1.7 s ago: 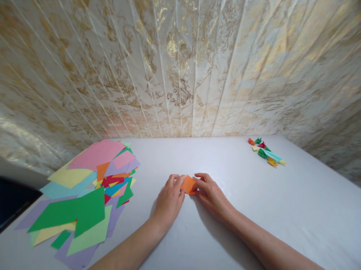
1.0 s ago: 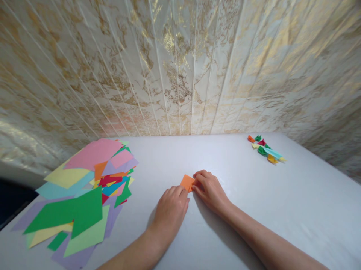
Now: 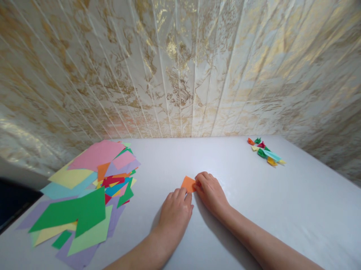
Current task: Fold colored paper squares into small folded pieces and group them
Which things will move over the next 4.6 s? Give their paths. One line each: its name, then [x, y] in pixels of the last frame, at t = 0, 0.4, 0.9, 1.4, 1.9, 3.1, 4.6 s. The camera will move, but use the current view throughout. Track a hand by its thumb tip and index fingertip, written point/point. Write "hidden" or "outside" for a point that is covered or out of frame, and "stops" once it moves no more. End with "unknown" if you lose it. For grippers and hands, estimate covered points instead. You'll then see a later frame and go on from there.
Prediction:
left hand: [188, 206]/[191, 197] [188, 205]/[192, 197] [188, 201]/[191, 198] [186, 190]/[188, 193] [189, 191]/[191, 190] [185, 196]/[191, 198] [189, 208]/[192, 196]
right hand: [199, 185]/[195, 186] [202, 195]/[192, 193] [206, 183]/[198, 176] [199, 183]/[191, 178] [200, 185]/[191, 181] [199, 192]/[195, 194] [198, 186]/[196, 187]

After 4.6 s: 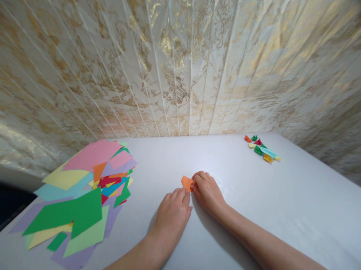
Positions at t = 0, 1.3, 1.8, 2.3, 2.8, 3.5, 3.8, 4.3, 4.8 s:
small folded orange paper: [187, 184] [189, 185] [189, 184] [190, 184] [194, 187] [196, 187] stops
left hand: [186, 206]/[190, 194] [186, 205]/[191, 196] [184, 206]/[188, 198] [188, 204]/[192, 194] [193, 209]/[198, 198] [193, 209]/[200, 200] stops
right hand: [195, 184]/[193, 185] [196, 192]/[190, 194] [202, 190]/[197, 194] [205, 181]/[198, 183] [204, 181]/[196, 176] [203, 176]/[197, 173] [207, 173]/[201, 171] stops

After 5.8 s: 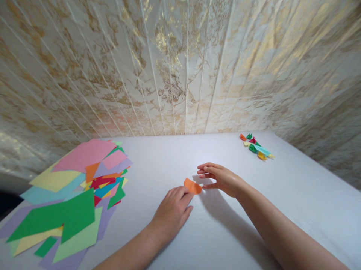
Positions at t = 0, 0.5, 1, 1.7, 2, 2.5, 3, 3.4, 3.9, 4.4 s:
left hand: [188, 206]/[196, 199] [189, 207]/[196, 196] [189, 207]/[196, 196] [189, 207]/[197, 196] [189, 207]/[196, 196] [189, 207]/[197, 197] [189, 205]/[197, 196] [189, 203]/[196, 197] [188, 206]/[196, 195] [183, 193]/[190, 189]
right hand: [203, 169]/[199, 169] [201, 173]/[197, 172] [203, 175]/[199, 174] [202, 172]/[200, 172] [202, 172]/[200, 171] [202, 171]/[200, 171] [200, 173]/[198, 173] [197, 177]/[196, 177] [196, 183]/[195, 181] [197, 189]/[191, 188]

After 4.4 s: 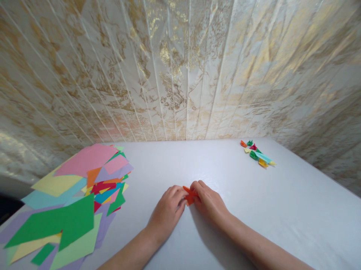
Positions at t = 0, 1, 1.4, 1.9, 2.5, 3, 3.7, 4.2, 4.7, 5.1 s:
small folded orange paper: [190, 196] [188, 199] [188, 197] [188, 197] [187, 196] [188, 196] [188, 197] [188, 197] [190, 196] [183, 186]
left hand: [184, 200]/[190, 197] [178, 201]/[182, 205] [183, 209]/[192, 206] [190, 226]/[194, 206] [190, 226]/[194, 206] [188, 225]/[195, 207] [187, 224]/[191, 208] [186, 221]/[189, 203] [185, 200]/[188, 201] [184, 187]/[182, 190]
right hand: [197, 197]/[191, 195] [199, 202]/[195, 203] [200, 198]/[195, 199] [201, 199]/[196, 196] [202, 203]/[193, 202] [200, 208]/[193, 206] [204, 204]/[199, 204] [197, 181]/[192, 177] [197, 177]/[191, 177] [189, 189]/[190, 187]

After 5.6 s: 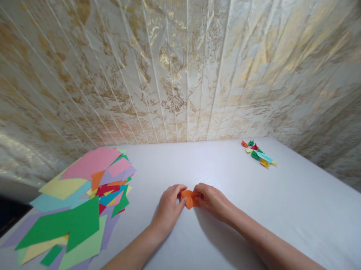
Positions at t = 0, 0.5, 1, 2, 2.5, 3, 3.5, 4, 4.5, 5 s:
small folded orange paper: [190, 199] [189, 203] [188, 204] [193, 204] [194, 205] [196, 205] [193, 206] [196, 206] [194, 208] [191, 207]
left hand: [183, 199]/[187, 192] [178, 199]/[183, 201] [177, 199]/[182, 204] [186, 209]/[192, 209] [184, 208]/[192, 208] [190, 213]/[195, 209] [190, 211]/[193, 207] [190, 211]/[192, 208] [189, 213]/[192, 210] [182, 214]/[184, 210]
right hand: [201, 199]/[197, 202] [198, 198]/[194, 201] [199, 199]/[195, 203] [199, 199]/[197, 204] [200, 201]/[200, 208] [204, 201]/[199, 206] [199, 202]/[197, 205] [201, 201]/[197, 204] [202, 211]/[196, 214] [207, 212]/[202, 213]

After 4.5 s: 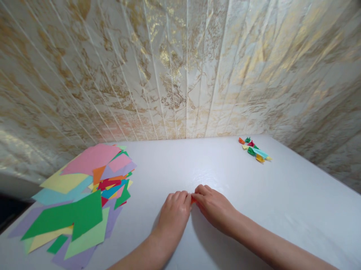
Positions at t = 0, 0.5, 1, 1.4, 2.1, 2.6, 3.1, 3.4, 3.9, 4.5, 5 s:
small folded orange paper: [192, 200] [190, 198] [188, 184] [185, 176] [184, 176] [183, 171] [185, 172] [188, 176] [190, 175] [185, 170] [180, 170]
left hand: [188, 204]/[191, 201] [181, 205]/[182, 202] [179, 184]/[181, 185] [176, 175]/[181, 176] [179, 175]/[181, 173] [185, 172]/[182, 177] [189, 177]/[188, 180] [189, 182]/[187, 188] [189, 177]/[187, 188] [184, 180]/[188, 182] [183, 176]/[188, 180]
right hand: [199, 202]/[194, 205] [204, 203]/[200, 204] [197, 178]/[192, 179] [192, 176]/[188, 178] [192, 176]/[188, 179] [187, 171]/[188, 176] [186, 169]/[189, 176] [187, 166]/[190, 173] [190, 164]/[192, 175] [186, 172]/[186, 174] [186, 173]/[184, 176]

